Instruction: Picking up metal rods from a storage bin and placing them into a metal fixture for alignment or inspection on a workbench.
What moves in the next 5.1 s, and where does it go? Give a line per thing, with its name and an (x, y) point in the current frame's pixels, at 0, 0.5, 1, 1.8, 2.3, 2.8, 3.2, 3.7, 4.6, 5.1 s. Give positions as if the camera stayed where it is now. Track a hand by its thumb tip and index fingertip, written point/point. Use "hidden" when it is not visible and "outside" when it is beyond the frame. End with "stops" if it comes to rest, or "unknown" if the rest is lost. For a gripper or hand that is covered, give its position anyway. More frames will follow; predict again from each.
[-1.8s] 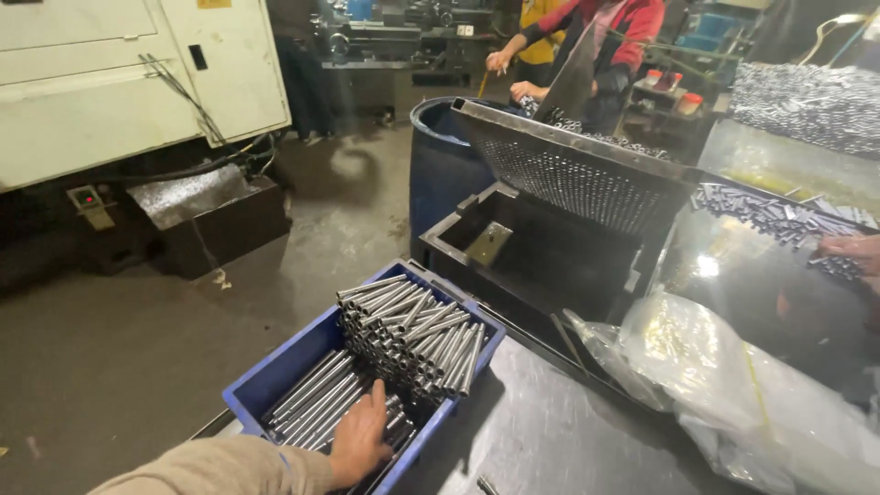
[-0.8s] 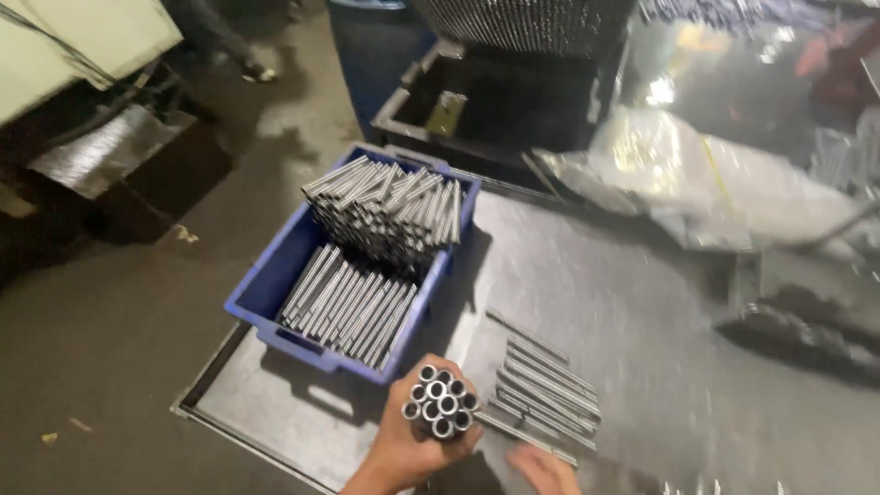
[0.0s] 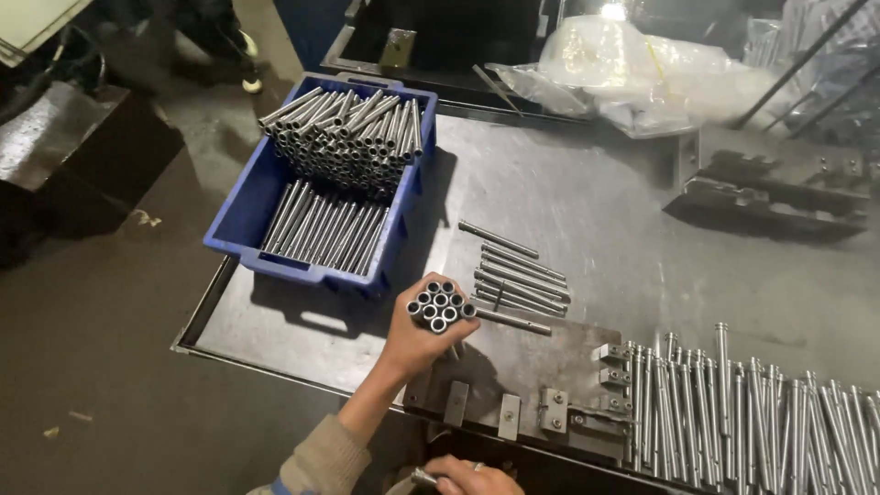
bundle of steel tubes: (440, 309) (413, 323) (413, 311) (422, 322) (419, 319) (422, 320) (418, 324) (419, 333) (433, 321) (431, 330)
steel tube: (443, 483) (487, 424) (479, 424) (487, 428) (488, 412) (602, 478) (590, 476) (706, 422) hidden hidden
steel tube: hidden hidden hidden hidden hidden hidden hidden hidden (489, 422) outside
left hand: (477, 325)/(459, 305) (454, 336)/(443, 320) (451, 330)/(440, 315) (456, 342)/(447, 323) (455, 336)/(446, 321) (457, 339)/(447, 321) (455, 341)/(445, 322) (462, 348)/(451, 327) (466, 337)/(459, 309) (467, 345)/(460, 322)
right hand: (442, 474)/(428, 464) (449, 424)/(439, 405) (440, 418)/(435, 403) (447, 425)/(438, 409) (449, 418)/(447, 414) (605, 489)/outside (593, 482)/outside (688, 444)/(700, 443) (454, 415)/(457, 429) (634, 490)/(610, 489)

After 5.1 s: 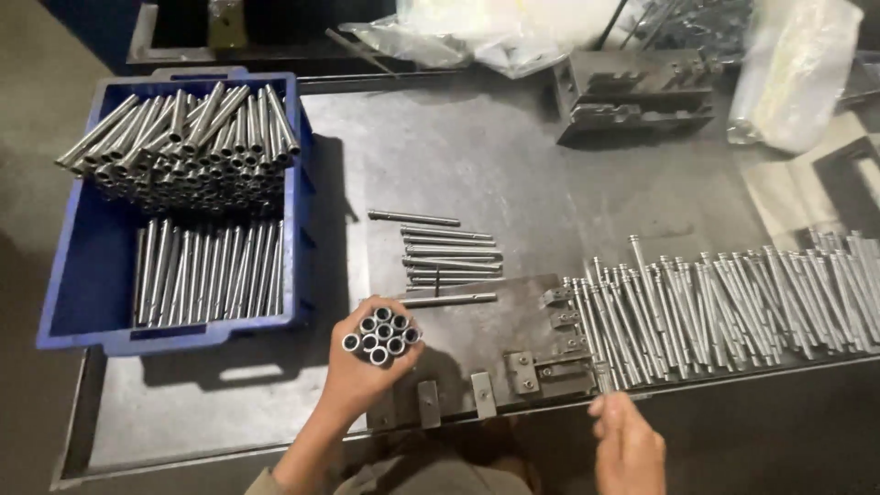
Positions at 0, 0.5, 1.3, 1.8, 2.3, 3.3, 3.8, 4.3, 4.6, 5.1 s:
bundle of steel tubes: (382, 337) (387, 343) (374, 350) (366, 341) (355, 364) (379, 323) (378, 352) (362, 355) (360, 347) (367, 346)
steel tube: (609, 406) (571, 425) (559, 404) (570, 417) (566, 404) hidden hidden hidden hidden hidden
steel tube: hidden hidden hidden hidden hidden (443, 446) (460, 402) (473, 447) (579, 400) (556, 416)
left hand: (425, 339)/(410, 317) (430, 344)/(415, 324) (421, 351)/(395, 320) (412, 348)/(391, 323) (404, 361)/(384, 341) (421, 333)/(403, 315) (420, 346)/(410, 341) (405, 342)/(404, 342) (393, 335)/(400, 338) (396, 333)/(401, 333)
right hand: (607, 402)/(587, 408) (564, 376)/(562, 412) (555, 387)/(555, 422) (563, 380)/(563, 418) (542, 399)/(548, 415) (426, 444)/(417, 429) (431, 420)/(402, 402) (464, 450)/(449, 431) (589, 412)/(570, 425) (564, 417)/(577, 442)

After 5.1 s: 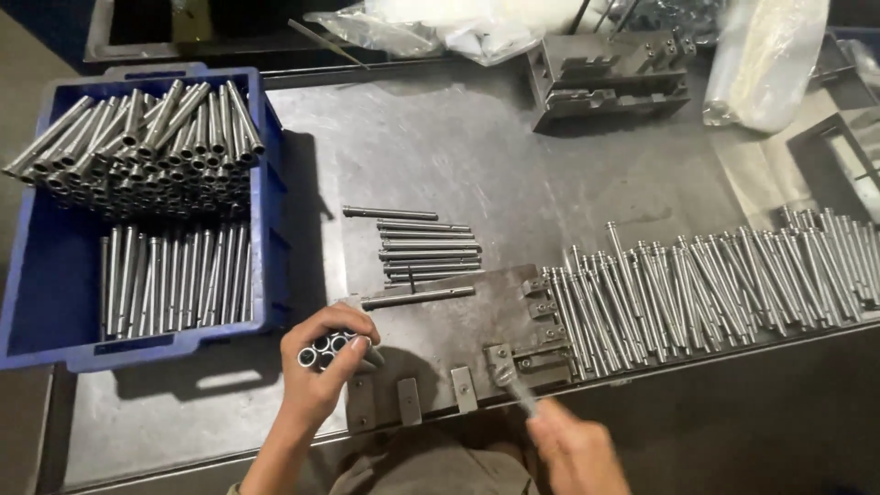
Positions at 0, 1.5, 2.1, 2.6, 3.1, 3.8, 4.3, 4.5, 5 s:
bundle of steel tubes: (333, 352) (317, 352) (308, 357) (322, 350) (328, 337) (299, 341) (325, 338) (303, 346) (309, 342)
steel tube: hidden (439, 401) (582, 381) (550, 401) (629, 307) hidden hidden hidden hidden
steel tube: hidden hidden hidden hidden hidden (423, 457) (444, 377) (497, 421) (549, 413)
left hand: (363, 336)/(369, 335) (355, 342)/(359, 344) (345, 347)/(348, 346) (355, 339)/(359, 337) (359, 330)/(364, 326) (344, 324)/(342, 330) (366, 338)/(361, 341) (347, 340)/(345, 349) (345, 330)/(349, 334)
right hand: (541, 408)/(555, 431) (403, 415)/(383, 402) (581, 397)/(560, 396) (560, 398)/(548, 430) (618, 333)/(627, 329) (406, 450)/(394, 439) (411, 409)/(391, 394) (479, 429)/(472, 406) (546, 385)/(543, 422)

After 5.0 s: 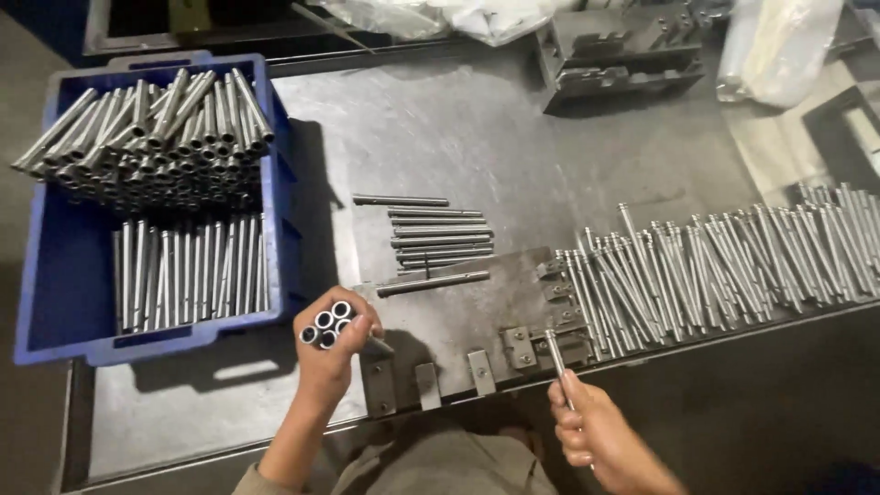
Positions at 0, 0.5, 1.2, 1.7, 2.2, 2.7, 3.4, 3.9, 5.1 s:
bundle of steel tubes: (333, 326) (343, 319) (348, 331) (346, 331) (344, 308) (344, 316) (357, 323) (369, 340) (369, 333)
steel tube: (569, 395) (634, 274) hidden hidden hidden hidden hidden hidden hidden
steel tube: hidden hidden (467, 387) (481, 432) (571, 376) (654, 278) hidden hidden hidden
steel tube: hidden hidden hidden hidden hidden hidden (438, 431) (460, 349) (567, 390)
left hand: (369, 313)/(372, 318) (380, 300)/(379, 312) (370, 317)/(376, 334) (378, 315)/(382, 329) (363, 304)/(374, 317) (387, 309)/(384, 311) (396, 312)/(384, 315) (391, 321)/(403, 334) (378, 321)/(408, 312)
right hand: (566, 367)/(563, 404) (613, 291)/(644, 266) (439, 409)/(429, 395) (455, 424)/(441, 411) (575, 377)/(560, 408) (637, 309)/(657, 299) (424, 434)/(414, 421) (437, 382)/(424, 367) (563, 367)/(561, 407)

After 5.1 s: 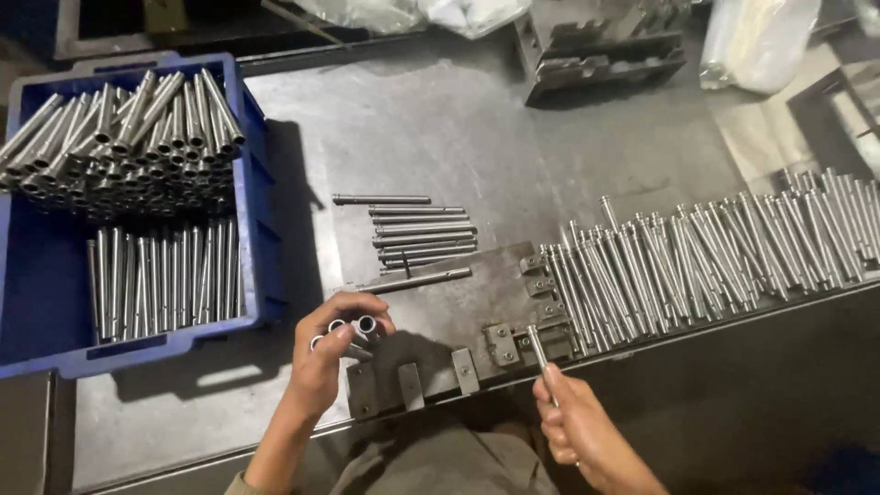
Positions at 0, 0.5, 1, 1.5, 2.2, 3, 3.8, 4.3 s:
bundle of steel tubes: (345, 336) (333, 346) (362, 332) (316, 364) (300, 348) (328, 333) (345, 333) (358, 321)
steel tube: (553, 385) (630, 304) hidden hidden hidden hidden hidden hidden
steel tube: hidden hidden (401, 324) (454, 385) (591, 363) (574, 361) hidden hidden
steel tube: hidden hidden hidden hidden hidden hidden (435, 382) (441, 360)
left hand: (353, 323)/(386, 313) (340, 336)/(372, 329) (370, 327)/(408, 291) (334, 341)/(361, 304) (319, 340)/(335, 293) (355, 309)/(361, 336) (339, 302)/(364, 320) (356, 323)/(386, 318)
right hand: (548, 362)/(548, 402) (621, 324)/(620, 322) (393, 336)/(391, 313) (429, 392)/(423, 382) (591, 375)/(574, 383) (584, 353)/(576, 383) (412, 390)/(415, 386) (399, 389)/(386, 384)

